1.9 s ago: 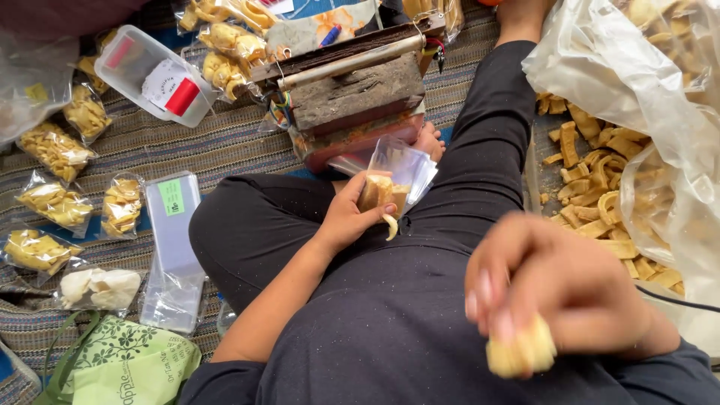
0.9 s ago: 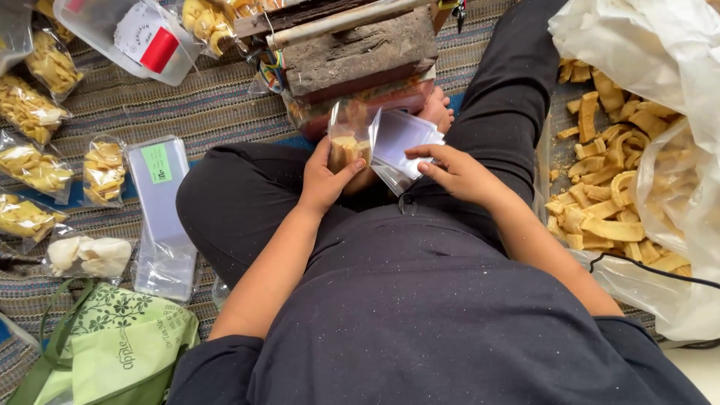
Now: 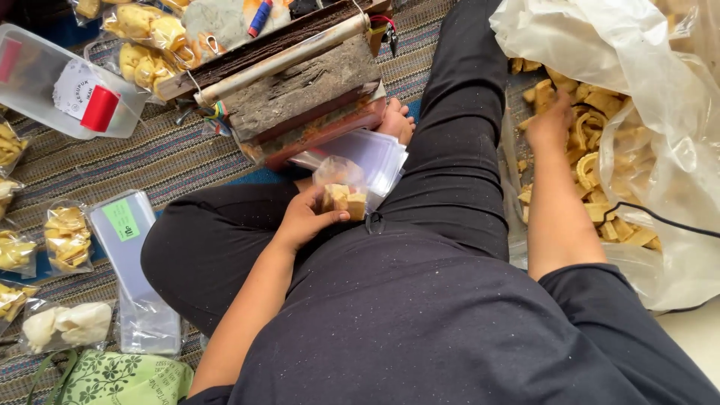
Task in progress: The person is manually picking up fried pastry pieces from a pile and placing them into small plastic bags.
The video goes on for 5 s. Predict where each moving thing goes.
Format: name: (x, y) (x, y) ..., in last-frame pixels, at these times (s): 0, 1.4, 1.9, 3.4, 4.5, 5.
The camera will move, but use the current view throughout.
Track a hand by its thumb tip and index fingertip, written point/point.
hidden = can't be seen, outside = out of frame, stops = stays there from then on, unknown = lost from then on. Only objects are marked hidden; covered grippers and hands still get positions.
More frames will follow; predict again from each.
small clear plastic bag of pastry: (341, 191) (340, 197) (338, 193) (342, 220) (319, 185) (319, 143)
left hand: (355, 218)/(344, 196) (350, 215)/(341, 186) (354, 223)/(341, 184) (300, 237)/(285, 242) (293, 153)/(293, 154) (266, 109)/(267, 117)
right hand: (536, 119)/(561, 89) (344, 206)/(326, 183) (364, 188)/(367, 182) (405, 197)/(413, 189) (353, 141)/(360, 144) (337, 82)/(338, 84)

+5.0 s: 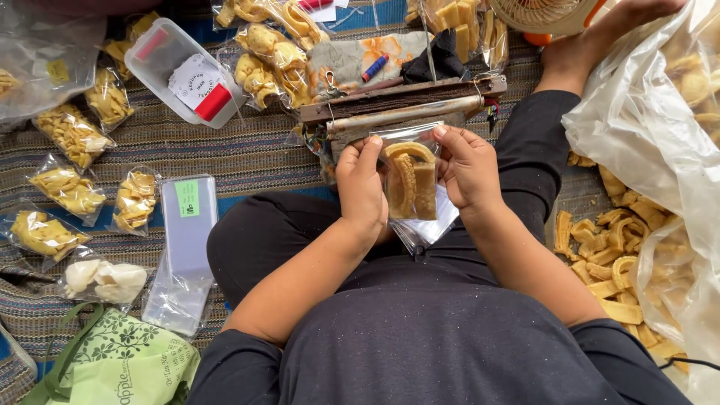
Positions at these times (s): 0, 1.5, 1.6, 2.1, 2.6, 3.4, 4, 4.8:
small clear plastic bag of pastry: (409, 177) (409, 171) (409, 170) (406, 179) (404, 217) (410, 232) hidden hidden
left hand: (379, 136)/(376, 142) (379, 124)/(373, 132) (379, 124)/(371, 133) (375, 139)/(371, 144) (403, 208)/(399, 210) (404, 304)/(382, 204) (387, 207)/(398, 203) (391, 216)/(383, 182)
right hand: (441, 129)/(439, 131) (437, 121)/(438, 123) (438, 122)/(439, 124) (435, 135)/(434, 135) (399, 205)/(405, 200) (443, 260)/(439, 240) (461, 201)/(467, 187) (491, 187)/(488, 182)

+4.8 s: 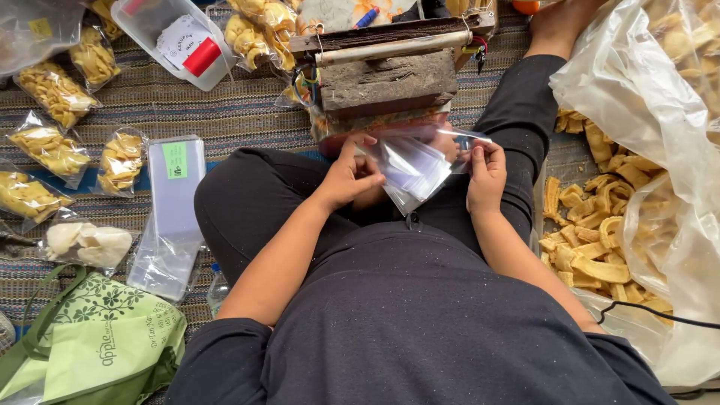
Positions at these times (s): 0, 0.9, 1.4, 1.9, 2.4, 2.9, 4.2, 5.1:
small clear plastic bag: (422, 152) (393, 167) (375, 174) (382, 176) (405, 169) (420, 177) (429, 200) (414, 193)
curved fried pastry piece: hidden hidden hidden hidden (579, 184) (578, 180) (432, 198) (413, 194)
left hand: (380, 178)/(372, 143) (380, 183)/(369, 165) (378, 188)/(378, 178) (376, 182)/(379, 156) (395, 199)/(418, 167) (419, 200)/(446, 165) (409, 211)/(443, 174) (402, 202)/(436, 172)
right hand: (478, 148)/(475, 143) (443, 158)/(473, 141) (457, 171)/(456, 170) (574, 215)/(581, 196) (584, 218)/(590, 181) (576, 194)/(578, 185) (436, 212)/(449, 189) (517, 171)/(517, 163)

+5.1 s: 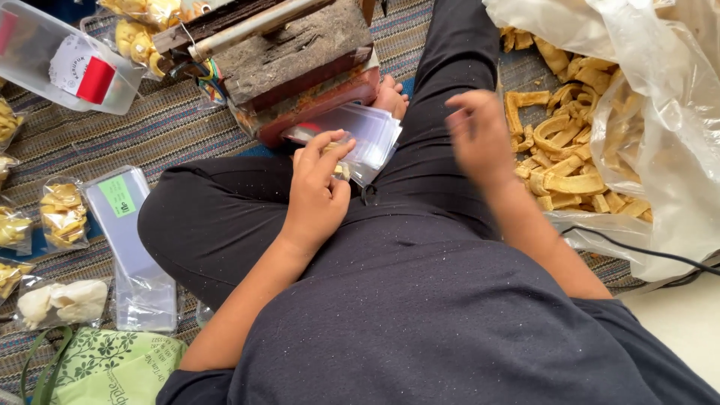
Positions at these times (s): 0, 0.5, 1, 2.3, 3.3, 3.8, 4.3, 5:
small clear plastic bag: (344, 169) (349, 173) (352, 177) (347, 157) (346, 139) (365, 143) (402, 169) (385, 168)
curled fried pastry piece: hidden (483, 105) (361, 165) (354, 147) (350, 154) (367, 157) (378, 186) (386, 189)
long fried pastry strip: hidden hidden hidden hidden hidden (525, 86) (419, 135) (364, 171)
left hand: (336, 182)/(358, 140) (349, 186)/(360, 143) (353, 190)/(355, 141) (349, 164)/(315, 102) (362, 189)/(354, 152) (367, 172)/(362, 135) (385, 207)/(386, 153) (378, 204)/(375, 163)
right hand: (452, 112)/(449, 104) (511, 117)/(515, 103) (381, 163)/(380, 151) (372, 144)/(380, 147) (586, 75)/(571, 74) (552, 91)/(553, 83) (442, 105)/(452, 78) (397, 209)/(385, 139)

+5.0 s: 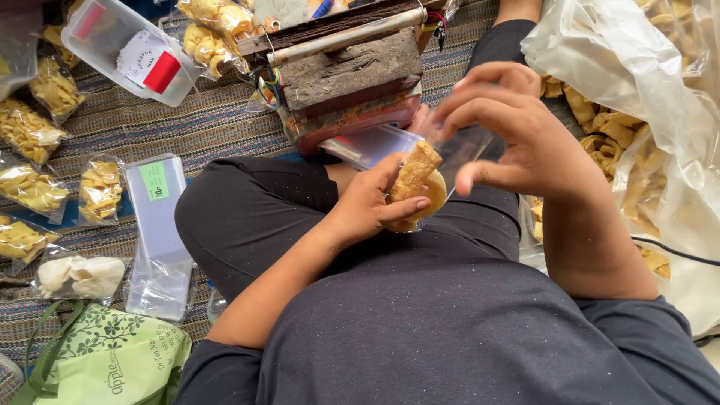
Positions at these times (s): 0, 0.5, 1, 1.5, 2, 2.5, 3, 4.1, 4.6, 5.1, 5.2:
small clear plastic bag: (433, 174) (408, 168) (402, 180) (395, 178) (402, 189) (414, 217) (385, 175) (367, 139) (363, 111) stops
curled fried pastry piece: (431, 194) hidden hidden hidden hidden hidden hidden (379, 145) (376, 113) stops
long fried pastry strip: (413, 174) (398, 180) (402, 184) (392, 176) (398, 189) (406, 218) (383, 178) (359, 146) (356, 112) stops
left hand: (422, 206)/(423, 169) (406, 210)/(404, 163) (399, 224)/(386, 142) (401, 210)/(393, 158) (368, 180)/(367, 174) (371, 213)/(367, 203) (358, 156)/(363, 154) (332, 97)/(334, 103) (320, 65)/(318, 73) (316, 61)/(313, 71) (316, 59)/(312, 70)
right hand: (450, 207)/(446, 143) (462, 178)/(471, 127) (442, 179)/(448, 174) (437, 174)/(442, 172) (440, 178)/(449, 174) (481, 210)/(492, 204) (431, 157)/(423, 157) (396, 92)/(396, 95) (388, 53)/(389, 56) stops

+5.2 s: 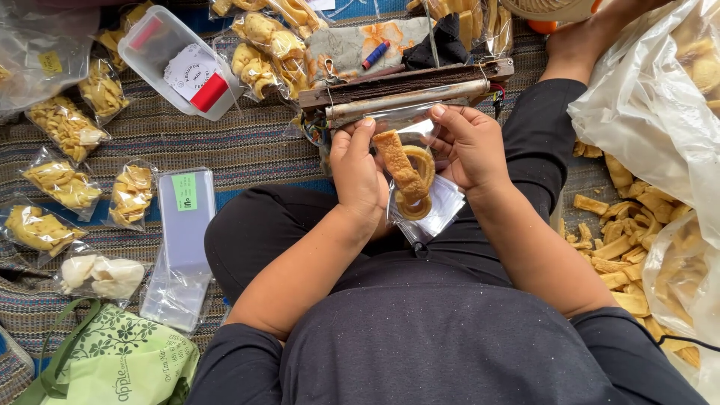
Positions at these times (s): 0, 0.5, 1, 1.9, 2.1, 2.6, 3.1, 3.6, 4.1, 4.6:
small clear plastic bag: (406, 164) (407, 165) (404, 177) (391, 235) (412, 232) (478, 307) (403, 246) hidden hidden hidden
empty clear plastic bag: hidden hidden hidden hidden hidden hidden hidden hidden (409, 202) (452, 215)
curled fried pastry piece: (421, 169) (422, 168) (416, 183) (422, 229) (423, 240) (420, 247) (418, 254) hidden hidden hidden
long fried pastry strip: (399, 164) (400, 165) (396, 186) (381, 237) (393, 235) (439, 312) (382, 249) hidden hidden hidden
left hand: (370, 117)/(364, 126) (371, 117)/(365, 125) (375, 145)/(371, 149) (352, 204)/(355, 206) (361, 253)/(367, 182) (507, 373)/(515, 324) (418, 313)/(405, 201) (391, 211)/(409, 185) (402, 215)/(391, 210) (401, 239)/(391, 191)
right hand: (438, 110)/(438, 111) (439, 109)/(439, 111) (438, 139)/(436, 139) (418, 258)/(439, 209) (409, 269)/(413, 239) (413, 304)/(412, 258) (419, 290)/(420, 245) (563, 146)/(557, 129) (417, 241)/(427, 200) (496, 193)/(495, 187)

